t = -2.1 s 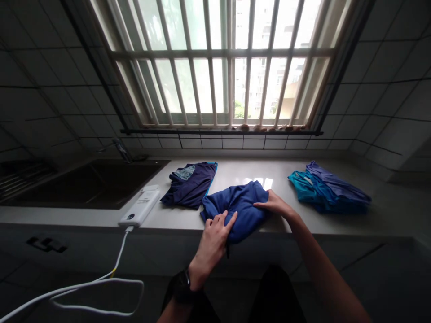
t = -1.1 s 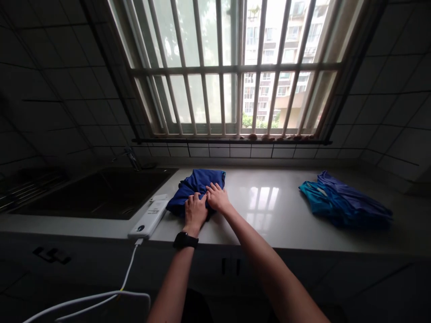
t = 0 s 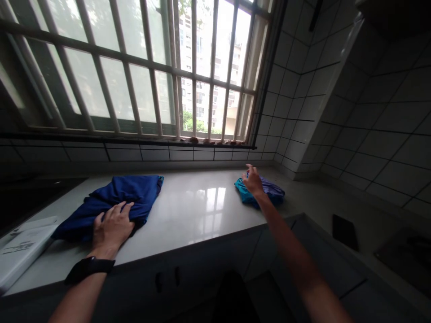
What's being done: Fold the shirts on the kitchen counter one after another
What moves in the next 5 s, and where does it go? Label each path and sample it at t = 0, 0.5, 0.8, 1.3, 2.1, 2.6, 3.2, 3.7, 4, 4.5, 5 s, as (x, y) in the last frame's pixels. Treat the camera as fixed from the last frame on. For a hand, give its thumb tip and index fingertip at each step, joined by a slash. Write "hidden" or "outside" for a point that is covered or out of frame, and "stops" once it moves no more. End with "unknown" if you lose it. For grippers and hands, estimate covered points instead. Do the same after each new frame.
lavender printed T-shirt: (271, 187) (250, 162) (233, 141) (179, 223) (174, 227) (180, 220) (183, 224) (191, 234) (184, 244) (185, 232) (186, 243)
left hand: (134, 222)/(140, 199) (133, 223)/(139, 198) (131, 224)/(139, 199) (128, 222)/(135, 203) (136, 220)/(141, 201) (191, 227)/(187, 213) (190, 226)/(185, 216) (171, 222)/(178, 228) (161, 213)/(160, 213) (135, 222)/(134, 208) (167, 234)/(152, 258)

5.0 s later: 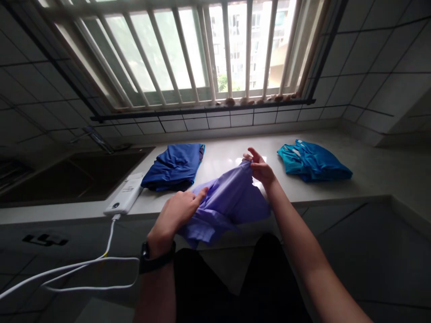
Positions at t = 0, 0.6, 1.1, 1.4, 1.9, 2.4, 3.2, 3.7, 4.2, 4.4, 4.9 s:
lavender printed T-shirt: (226, 203) (232, 208) (233, 201) (229, 192) (229, 201) (200, 211) (221, 196) (233, 216) (224, 206) (224, 210) (229, 243)
left hand: (207, 194)/(198, 210) (230, 179)/(226, 185) (207, 209)/(203, 203) (181, 170)/(177, 175) (225, 183)/(216, 159) (188, 152)/(190, 156) (169, 159)/(174, 166) (227, 192)/(226, 192) (188, 179)/(193, 182) (162, 177)/(167, 178) (234, 230)/(245, 200)
right hand: (247, 166)/(247, 151) (247, 178)/(234, 165) (257, 152)/(260, 151) (272, 121)/(270, 126) (242, 151)/(247, 154) (249, 160)/(249, 152) (255, 146)/(267, 161) (230, 187)/(241, 176) (243, 159)/(246, 162) (242, 179)/(254, 182) (221, 211)/(247, 209)

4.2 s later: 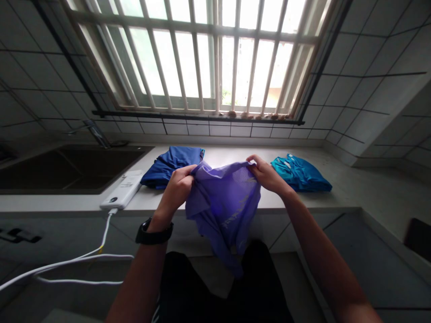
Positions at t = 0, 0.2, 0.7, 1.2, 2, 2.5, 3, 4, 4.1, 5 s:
lavender printed T-shirt: (225, 205) (225, 208) (233, 231) (223, 228) (223, 192) (227, 204) stops
left hand: (196, 177)/(199, 181) (170, 174)/(175, 176) (233, 225)/(244, 200) (209, 175)/(201, 178) (204, 145)/(199, 138) (194, 172)/(200, 173) (217, 178)/(217, 173) (213, 181)/(213, 175) (213, 180)/(214, 175) (217, 179)/(214, 179)
right hand: (244, 165)/(246, 168) (243, 182)/(253, 185) (231, 202)/(249, 205) (251, 176)/(257, 180) (254, 137)/(253, 131) (239, 178)/(240, 172) (239, 177)/(246, 169) (242, 168)/(244, 164) (243, 168)/(244, 165) (275, 188)/(282, 186)

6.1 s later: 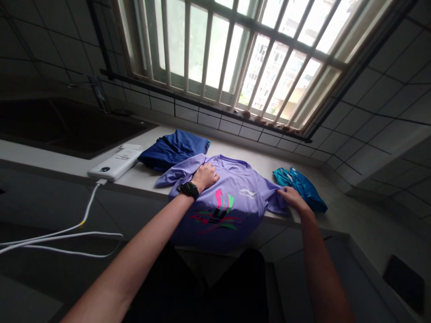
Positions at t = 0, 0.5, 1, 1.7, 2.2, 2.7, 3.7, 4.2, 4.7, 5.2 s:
left hand: (217, 174)/(214, 172) (217, 175)/(216, 168) (216, 173)/(216, 169) (218, 177)/(220, 177) (209, 235)/(205, 241) (185, 195)/(183, 188) (197, 189)/(198, 179) (166, 152)/(159, 145) (157, 172)/(148, 162) (198, 157)/(194, 154)
right hand: (276, 190)/(277, 196) (282, 170)/(276, 171) (241, 191)/(242, 182) (244, 183)/(244, 176) stops

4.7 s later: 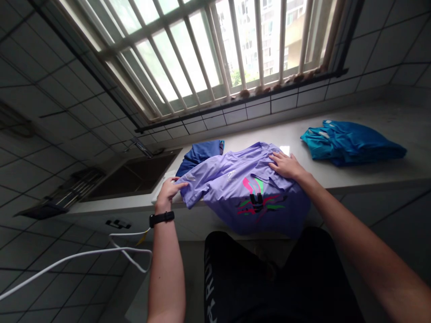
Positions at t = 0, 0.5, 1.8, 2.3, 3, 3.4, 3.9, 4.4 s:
lavender printed T-shirt: (251, 187) (252, 188) (255, 183) (253, 183) (257, 176) (257, 179) (259, 178) (261, 177)
left hand: (189, 185)/(180, 180) (207, 160)/(206, 159) (223, 153)/(222, 147) (218, 173)/(217, 168) (220, 151)/(224, 151) (223, 184)/(224, 180) (242, 180)/(243, 177) (254, 187)/(245, 182)
right hand: (268, 164)/(266, 157) (269, 164)/(267, 157) (274, 148)/(273, 147) (287, 165)/(279, 161) (284, 146)/(277, 144) (312, 188)/(291, 179) (307, 164)/(295, 160) (272, 153)/(270, 149)

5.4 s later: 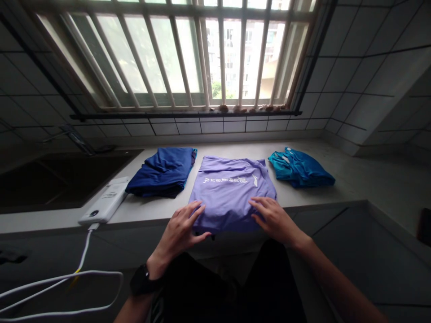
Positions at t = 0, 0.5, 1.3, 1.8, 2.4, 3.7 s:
lavender printed T-shirt: (232, 192) (234, 197) (232, 183) (227, 183) (230, 193) (196, 158)
left hand: (205, 227)/(206, 205) (197, 223)/(213, 217) (215, 188)/(216, 180) (222, 195)/(211, 191) (204, 218)/(219, 209) (188, 172)/(178, 158)
right hand: (254, 214)/(245, 201) (264, 217)/(248, 215) (245, 185)/(242, 180) (233, 205)/(231, 196) (249, 218)/(232, 211) (210, 155)/(208, 150)

